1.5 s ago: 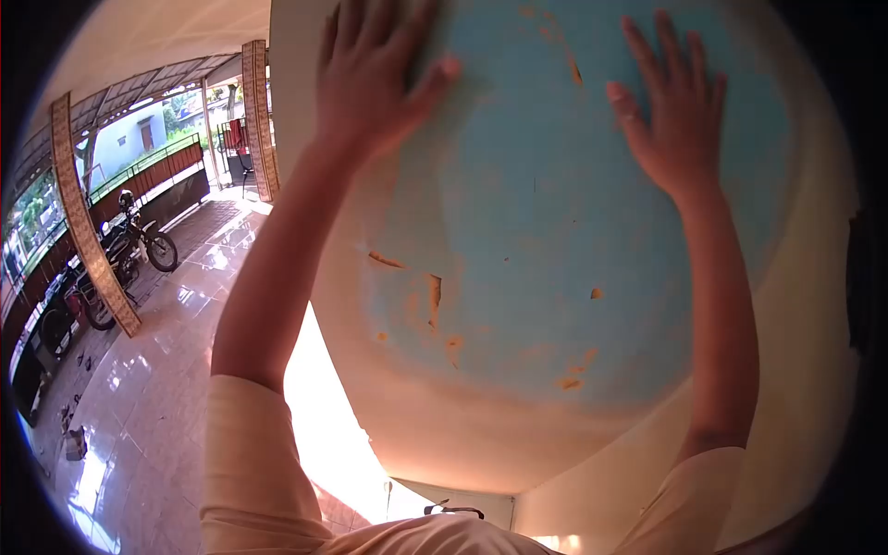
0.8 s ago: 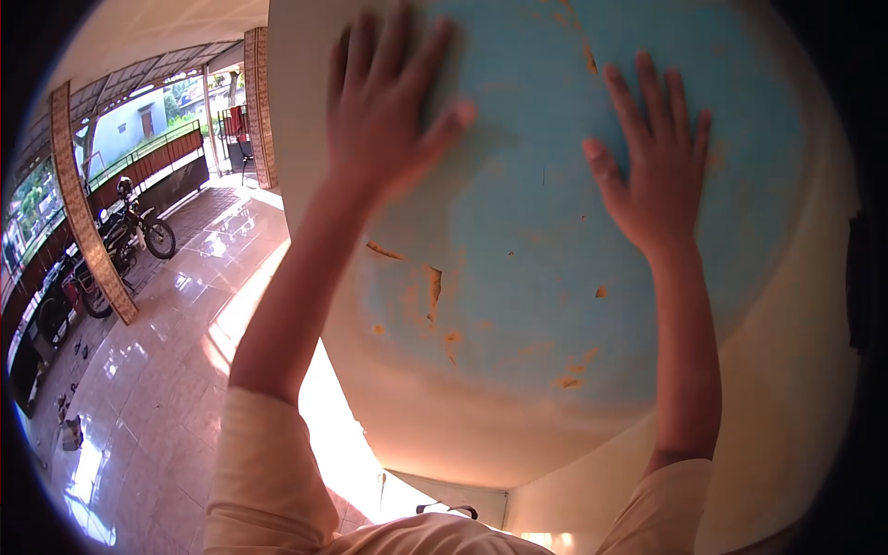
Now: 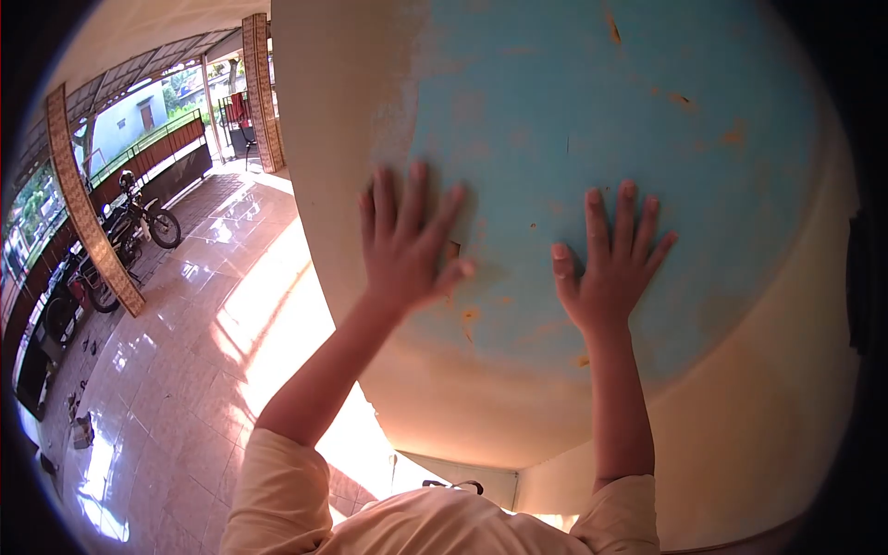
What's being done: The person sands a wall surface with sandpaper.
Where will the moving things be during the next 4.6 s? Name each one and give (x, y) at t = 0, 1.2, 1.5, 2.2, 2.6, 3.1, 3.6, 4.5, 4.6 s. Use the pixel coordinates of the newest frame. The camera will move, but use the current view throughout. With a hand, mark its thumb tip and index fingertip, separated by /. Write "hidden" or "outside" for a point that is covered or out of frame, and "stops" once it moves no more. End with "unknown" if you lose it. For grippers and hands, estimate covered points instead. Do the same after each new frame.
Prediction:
dark sandpaper sheet: (413, 201) (422, 96) (417, 304) (405, 331) (359, 206) (402, 233) (406, 262) (440, 342) (441, 356)
left hand: (480, 257)/(456, 185) (508, 173)/(478, 77) (461, 340)/(447, 296) (445, 365)/(422, 320) (419, 253)/(382, 181) (456, 280)/(424, 217) (454, 302)/(418, 241) (479, 362)/(455, 325) (477, 372)/(456, 337)

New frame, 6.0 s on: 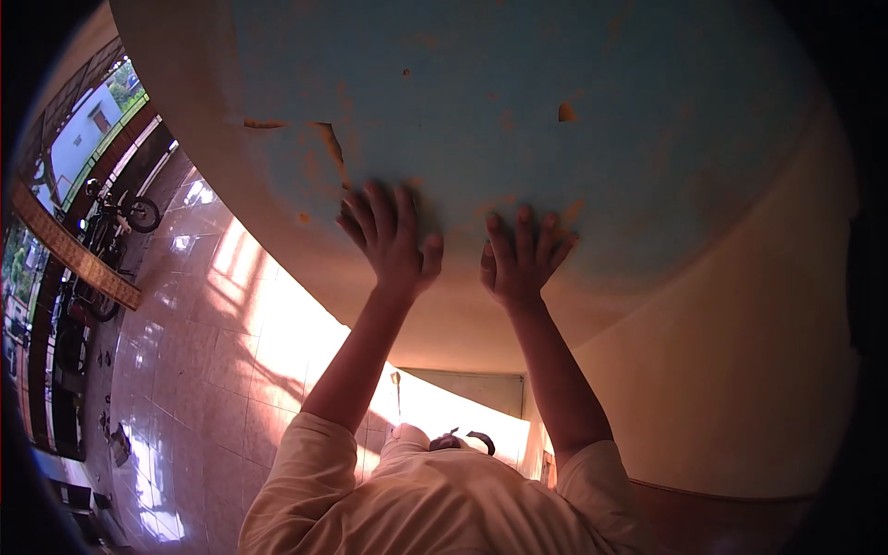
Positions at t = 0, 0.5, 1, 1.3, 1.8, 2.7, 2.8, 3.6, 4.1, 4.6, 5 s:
dark sandpaper sheet: (382, 211) (342, 177) (339, 182) (393, 262) (324, 178) outside outside hidden outside outside outside
left hand: (438, 235)/(392, 184) (412, 203)/(354, 145) (406, 210)/(357, 157) (433, 285)/(407, 245) (379, 200)/(332, 156) outside unknown
right hand: (493, 243)/(485, 213) (492, 245)/(484, 217) (491, 245)/(484, 216) (487, 244)/(485, 215) (487, 243)/(487, 212) (540, 38)/outside (542, 42)/outside unknown

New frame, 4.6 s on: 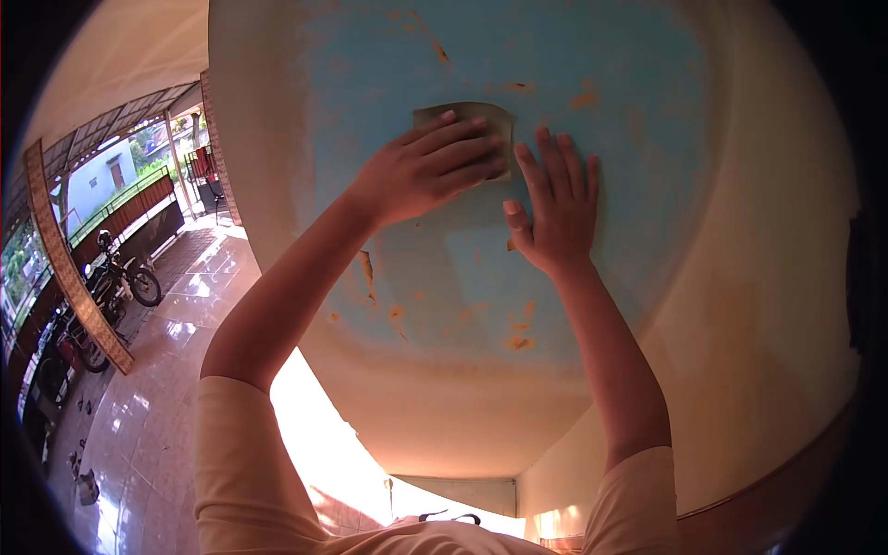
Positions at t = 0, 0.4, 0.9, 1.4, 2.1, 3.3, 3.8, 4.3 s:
dark sandpaper sheet: (468, 139) (462, 133) (463, 102) (444, 111) (484, 117) hidden hidden hidden
left hand: (468, 178)/(499, 165) (456, 178)/(472, 167) (345, 60)/(334, 12) (346, 64)/(336, 15) (345, 64)/(336, 13) outside unknown
right hand: (505, 197)/(516, 145) (458, 204)/(442, 147) (445, 156)/(443, 88) (438, 174)/(414, 112) (471, 177)/(450, 127) outside outside outside

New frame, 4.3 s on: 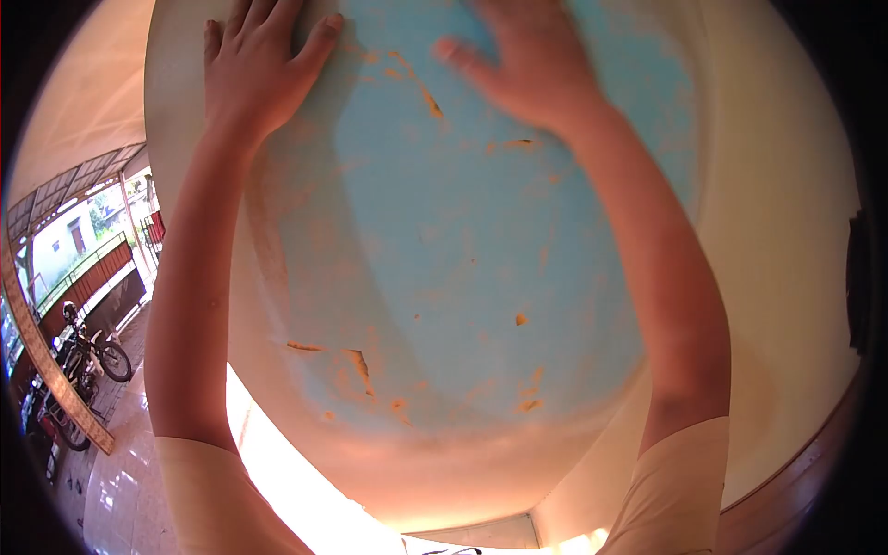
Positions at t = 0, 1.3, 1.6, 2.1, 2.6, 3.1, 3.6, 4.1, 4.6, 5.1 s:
dark sandpaper sheet: hidden hidden (654, 19) outside outside outside (305, 60) (338, 32) outside outside
right hand: (441, 47)/outside (628, 4)/outside (620, 28)/(646, 1) outside outside (352, 15)/outside (292, 143)/(283, 68) (321, 101)/(301, 34) (331, 46)/outside outside

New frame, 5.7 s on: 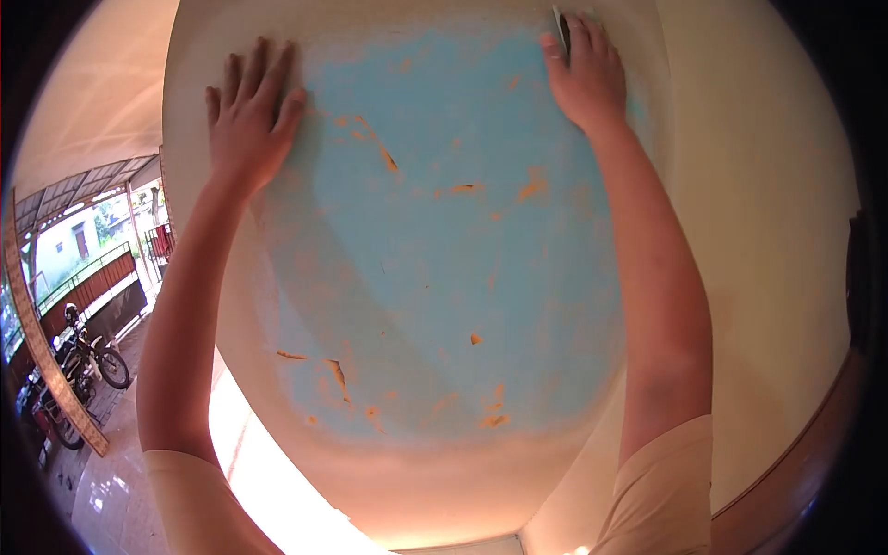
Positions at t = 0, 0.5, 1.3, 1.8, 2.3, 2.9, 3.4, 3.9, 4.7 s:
dark sandpaper sheet: (577, 36) (626, 66) (509, 64) (434, 58) (278, 64) (239, 105) (289, 350) (252, 208) (273, 314)
right hand: (536, 43)/(568, 15) (592, 66)/(616, 45) (533, 131)/(525, 108) (554, 104)/(556, 73) (524, 111)/(537, 70) (461, 201)/(457, 141) (423, 321)/(433, 273) unknown

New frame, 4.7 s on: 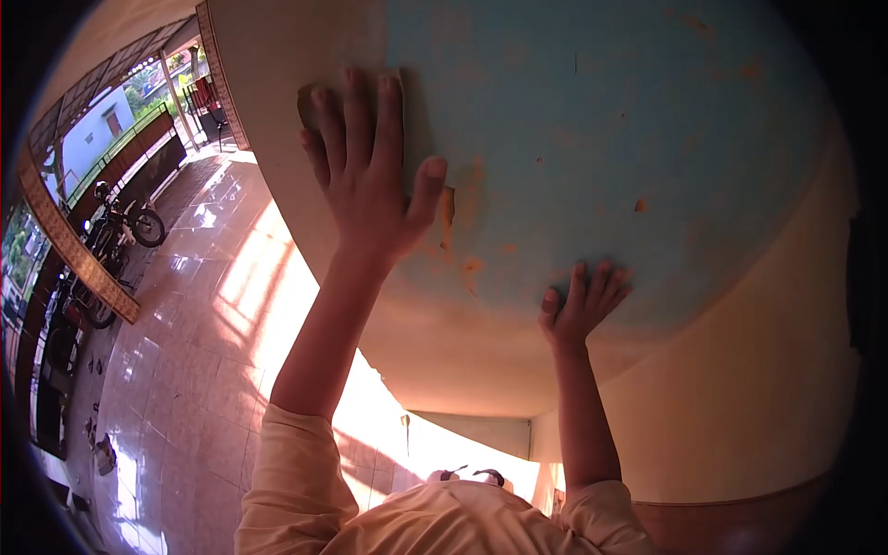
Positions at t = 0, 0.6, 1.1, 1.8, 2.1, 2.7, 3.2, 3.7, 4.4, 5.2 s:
dark sandpaper sheet: (352, 114) (398, 247) (437, 321) (478, 319) (494, 268) (452, 231) (380, 276) (340, 85) (582, 160) (544, 199)
left hand: (443, 163)/(390, 91) (456, 273)/(408, 221) (475, 339)/(452, 307) (517, 333)/(492, 301) (544, 293)/(509, 248) (514, 269)/(474, 217) (439, 301)/(391, 257) (425, 117)/(366, 46) (563, 182)/(595, 189) (468, 28)/outside
right hand: (550, 290)/(575, 255) (543, 307)/(565, 275) (587, 323)/(609, 294) (605, 312)/(626, 281) (601, 317)/(620, 285) (598, 317)/(617, 288) (591, 324)/(618, 299) (624, 200)/(651, 152) (625, 220)/(641, 147) (531, 256)/(509, 201)

